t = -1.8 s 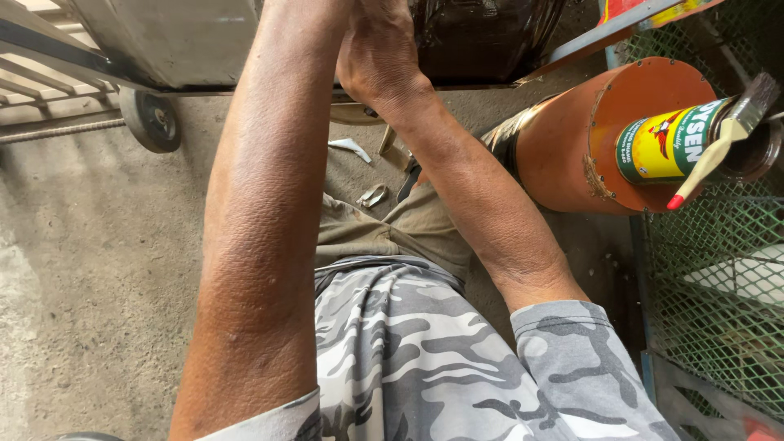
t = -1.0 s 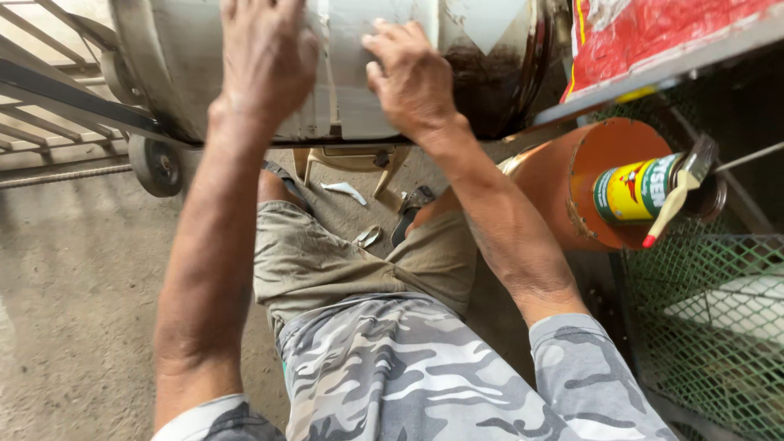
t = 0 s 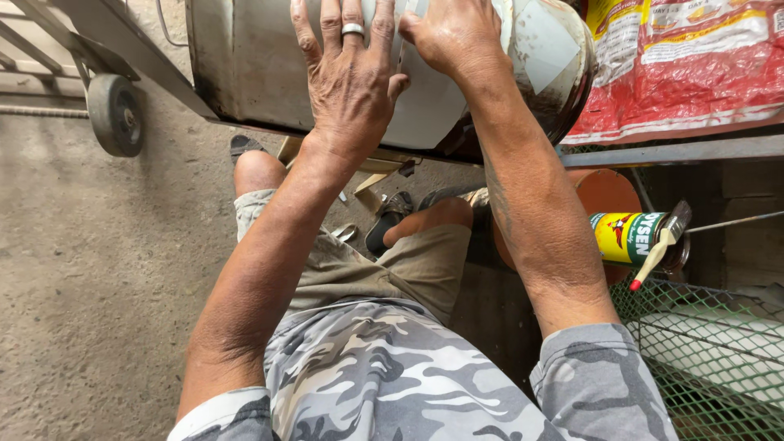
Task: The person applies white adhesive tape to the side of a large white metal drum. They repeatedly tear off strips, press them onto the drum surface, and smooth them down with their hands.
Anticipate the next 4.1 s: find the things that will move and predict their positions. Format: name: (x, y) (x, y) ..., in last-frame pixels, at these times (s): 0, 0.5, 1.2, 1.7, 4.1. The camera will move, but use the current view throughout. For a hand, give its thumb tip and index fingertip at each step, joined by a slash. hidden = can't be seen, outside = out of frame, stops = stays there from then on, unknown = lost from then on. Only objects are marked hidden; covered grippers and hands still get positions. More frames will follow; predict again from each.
white adhesive tape strip: (407, 15) (409, 29) outside (412, 3) hidden
left hand: (403, 74)/outside (403, 72)/outside (407, 81)/outside (409, 84)/(374, 4) (411, 23)/(410, 24)
right hand: (401, 23)/outside (414, 22)/(423, 17) (450, 22)/outside (443, 48)/(406, 27) (429, 81)/(453, 36)

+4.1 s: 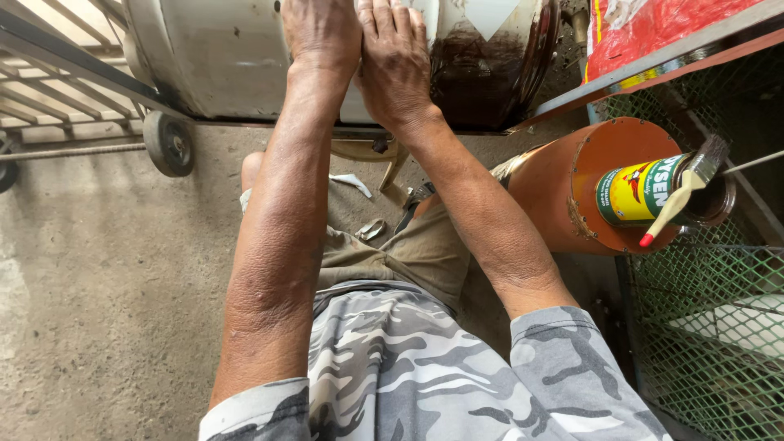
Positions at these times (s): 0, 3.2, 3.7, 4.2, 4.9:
right hand: (362, 45)/outside (367, 69)/outside (366, 70)/(370, 5) (373, 47)/(367, 4) (336, 9)/outside

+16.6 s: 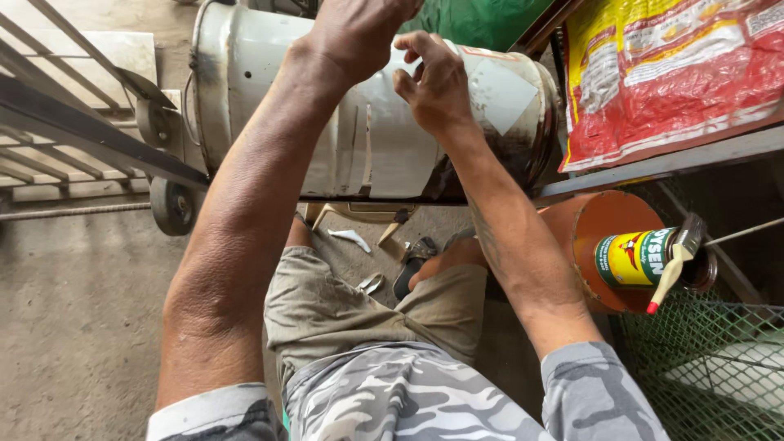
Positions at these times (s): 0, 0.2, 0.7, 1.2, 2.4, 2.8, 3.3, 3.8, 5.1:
white adhesive tape strip: (402, 58) (396, 53) (381, 43) (378, 43) (387, 28) (391, 28) (395, 40) (399, 43) (420, 10)
left hand: (385, 25)/(404, 12) (393, 28)/(405, 15) (381, 108)/(384, 58) (372, 157)/(386, 116) (373, 163)/(388, 114) stops
right hand: (399, 72)/(404, 56) (378, 60)/(389, 49) (385, 37)/(397, 49) (386, 31)/(388, 42) (399, 5)/(397, 14) (404, 9)/(403, 18) (415, 13)/(415, 30) (420, 21)/(421, 39) (429, 3)/(426, 9)

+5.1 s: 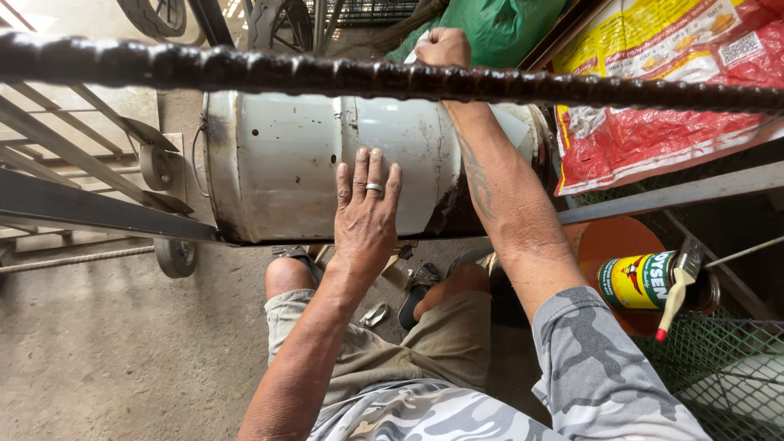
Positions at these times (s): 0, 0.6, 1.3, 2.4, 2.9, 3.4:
white adhesive tape strip: (414, 53) (404, 58) (387, 59) (441, 153) (412, 273) hidden
left hand: (376, 210)/(393, 164) (378, 208)/(394, 163) (379, 210)/(394, 162) (395, 187)/(395, 161) (404, 281)/(409, 269) (390, 274)/(406, 270)
right hand: (422, 45)/(419, 52) (415, 40)/(415, 50) (391, 29)/(390, 33) (457, 127)/(446, 149) (424, 274)/(418, 264) (409, 320)/(402, 288)

